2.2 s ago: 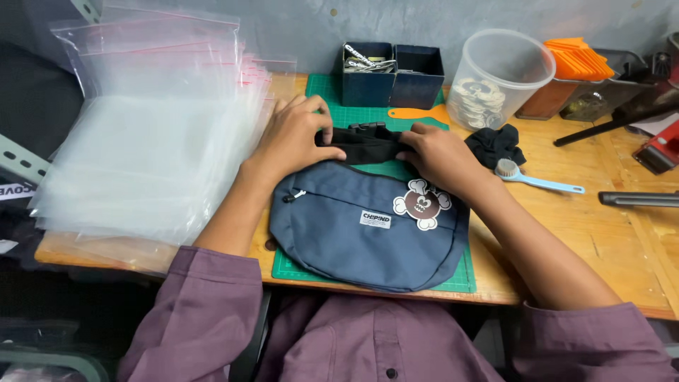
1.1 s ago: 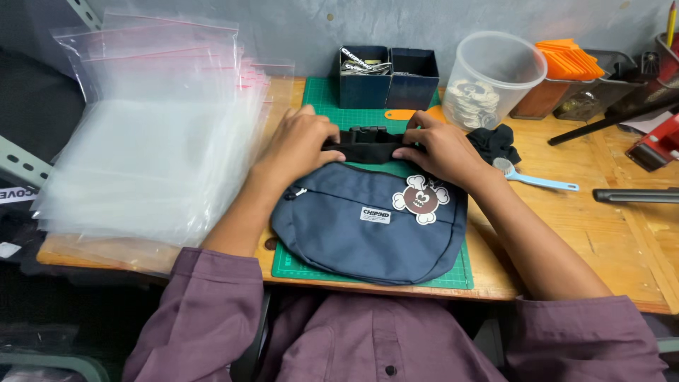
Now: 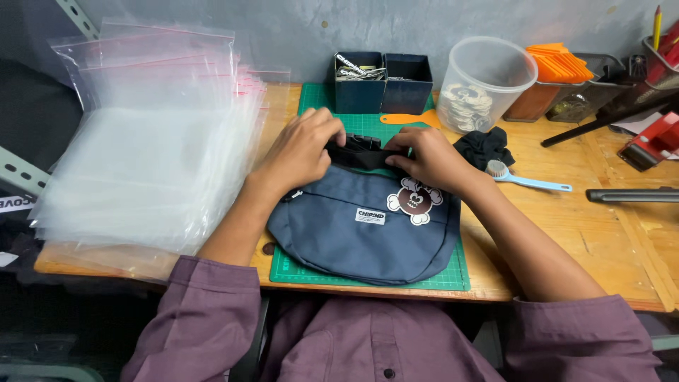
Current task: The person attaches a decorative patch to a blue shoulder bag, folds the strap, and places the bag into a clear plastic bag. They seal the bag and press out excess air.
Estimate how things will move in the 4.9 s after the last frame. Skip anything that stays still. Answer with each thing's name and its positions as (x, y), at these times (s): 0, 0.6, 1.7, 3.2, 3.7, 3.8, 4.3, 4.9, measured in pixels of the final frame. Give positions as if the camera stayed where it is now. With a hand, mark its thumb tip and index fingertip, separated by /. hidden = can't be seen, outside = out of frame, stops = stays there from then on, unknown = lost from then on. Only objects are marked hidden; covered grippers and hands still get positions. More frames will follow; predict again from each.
blue shoulder bag with bear tag: (365, 221) (371, 215) (369, 212) (371, 202) (366, 198) (367, 194) stops
left hand: (327, 153)/(336, 144) (350, 156)/(344, 155) (347, 155)/(339, 138) (357, 156)/(362, 142) (363, 181)/(365, 149) (365, 175)/(367, 144) (359, 192)/(372, 164) (350, 193)/(359, 156)
right hand: (388, 161)/(389, 153) (394, 157)/(393, 147) (384, 179)/(403, 192) (389, 153)/(396, 145) (364, 170)/(370, 143) (367, 164)/(372, 141) (359, 204)/(367, 171) (356, 215)/(363, 168)

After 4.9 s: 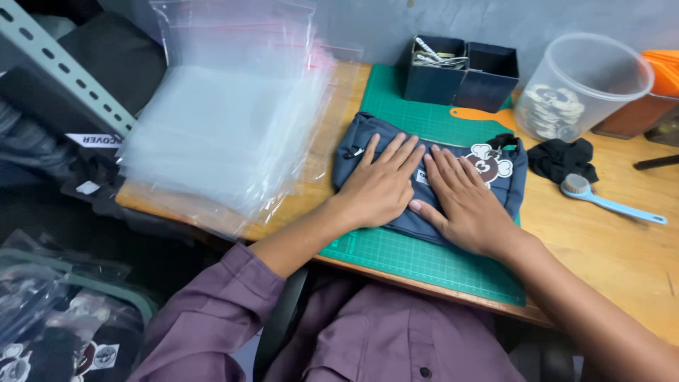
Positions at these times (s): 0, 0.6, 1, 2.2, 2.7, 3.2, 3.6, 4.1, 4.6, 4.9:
blue shoulder bag with bear tag: (426, 185) (435, 184) (435, 184) (435, 184) (435, 184) (435, 184) (435, 184) (435, 184) (434, 186) (484, 139)
clear plastic zip bag: hidden (237, 130) (236, 124) (289, 124) (346, 115) (333, 122) (351, 123) (322, 87) stops
left hand: (408, 185)/(423, 148) (292, 114)/(272, 92) (277, 123)/(283, 126) (244, 110)/(251, 116) (353, 151)/(360, 127) (392, 156)/(372, 142) (398, 145)/(396, 143) (323, 71)/(334, 55) (339, 106)/(347, 77) (347, 108)/(355, 79)
right hand: (410, 208)/(425, 161) (353, 175)/(361, 131) (336, 145)/(342, 113) (383, 114)/(384, 116) (349, 156)/(357, 159) (423, 147)/(424, 145) (417, 141)/(418, 147) (415, 148)/(431, 120) (429, 162)/(443, 149) (504, 118)/(520, 102)

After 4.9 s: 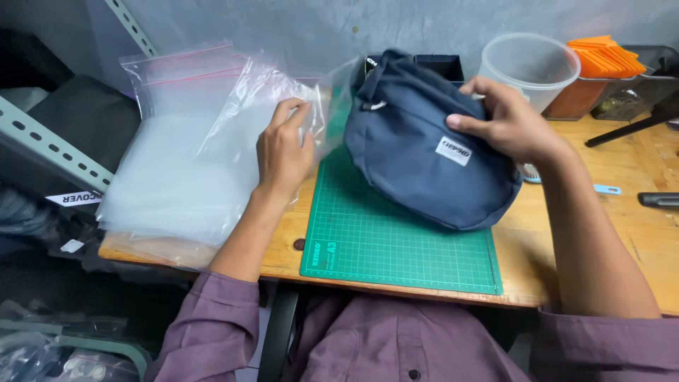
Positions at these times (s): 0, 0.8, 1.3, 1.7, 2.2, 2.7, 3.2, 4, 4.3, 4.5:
blue shoulder bag with bear tag: (430, 143) (424, 170) (400, 174) (398, 177) (381, 168) (349, 160) (333, 155) (327, 153) stops
clear plastic zip bag: (282, 115) (329, 97) (323, 129) (325, 137) (319, 132) (315, 141) (318, 141) (327, 147) stops
left hand: (307, 133)/(310, 106) (343, 172)/(383, 149) (359, 188)/(393, 149) (354, 194)/(389, 156) (356, 185)/(385, 143) (363, 185)/(394, 144) (367, 186)/(403, 147) (390, 196)/(425, 149) (382, 181)/(412, 130) (384, 188)/(419, 139)
right hand: (450, 121)/(461, 105) (422, 139)/(429, 125) (407, 134)/(407, 122) (449, 182)/(458, 161) (433, 132)/(440, 131) (412, 146)/(413, 127) (403, 139)/(403, 147) (400, 141)/(391, 153) (398, 136)/(395, 148) (391, 143)/(389, 145)

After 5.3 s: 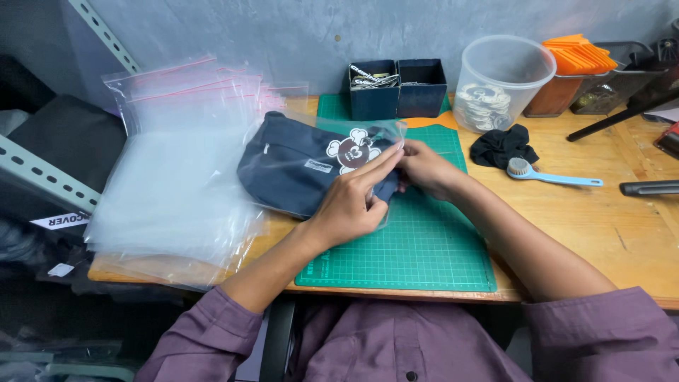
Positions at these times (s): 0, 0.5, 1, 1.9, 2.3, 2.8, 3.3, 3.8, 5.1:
clear plastic zip bag: (316, 166) (314, 167) (329, 172) (321, 171) stops
white logo sticker: hidden hidden hidden hidden hidden hidden hidden (354, 59) (398, 143)
left hand: (375, 201)/(405, 154) (394, 194)/(398, 156) (401, 218)/(391, 154) (399, 199)/(391, 160) (397, 197)/(391, 161) (396, 197)/(389, 161) (395, 197)/(388, 161) (395, 197)/(388, 161) (398, 226)/(383, 128)
right hand: (388, 159)/(380, 157) (389, 147)/(384, 131) (415, 129)/(412, 125) (397, 86)/(399, 81) (366, 77)/(365, 71) (364, 73)/(360, 67) (357, 82)/(357, 79) (364, 55)/(362, 52) (429, 158)/(426, 143)

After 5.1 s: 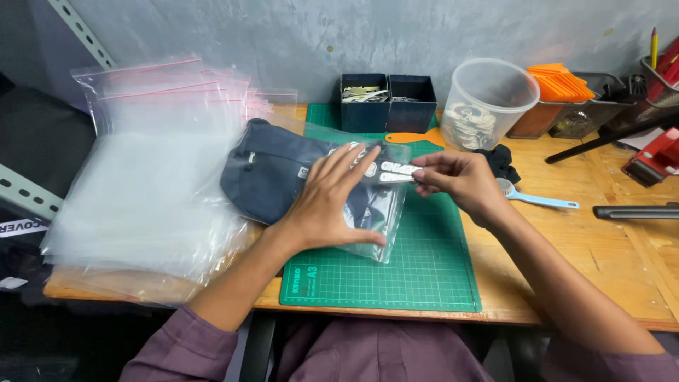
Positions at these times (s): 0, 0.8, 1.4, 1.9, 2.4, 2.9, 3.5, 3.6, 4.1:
blue shoulder bag with bear tag: (299, 175) (298, 178) (316, 180) stops
white logo sticker: (398, 172) (360, 175) (326, 177) stops
left hand: (389, 249)/(377, 149) (382, 211)/(364, 143) (383, 233)/(374, 176) (386, 261)/(387, 198) (388, 273)/(395, 207) (389, 275)/(396, 208) (391, 276)/(399, 207) (391, 272)/(399, 205) (390, 269)/(398, 208)
right hand: (419, 178)/(416, 163) (369, 182)/(366, 172) (402, 169)/(400, 169) (405, 147)/(405, 153) (407, 150)/(409, 161) (407, 158)/(408, 169) (406, 156)/(408, 166) (410, 153)/(410, 165) (411, 155)/(414, 167)

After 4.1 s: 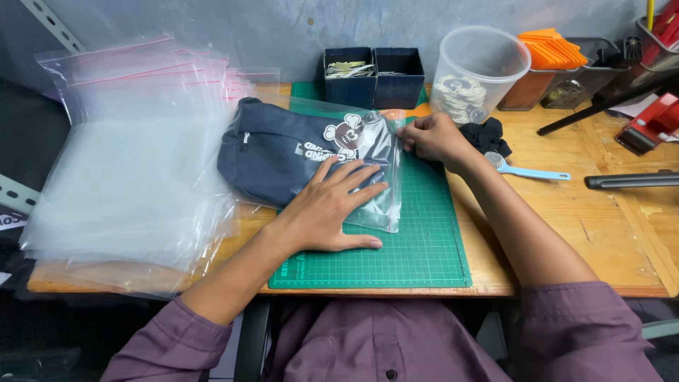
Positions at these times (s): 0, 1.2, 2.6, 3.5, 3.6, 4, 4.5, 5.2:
right hand: (401, 132)/(405, 144) (398, 144)/(403, 152) (403, 138)/(405, 147) (405, 148)/(410, 157) (404, 150)/(411, 161) (404, 154)/(411, 164) (403, 160)/(416, 169) (408, 160)/(416, 165)

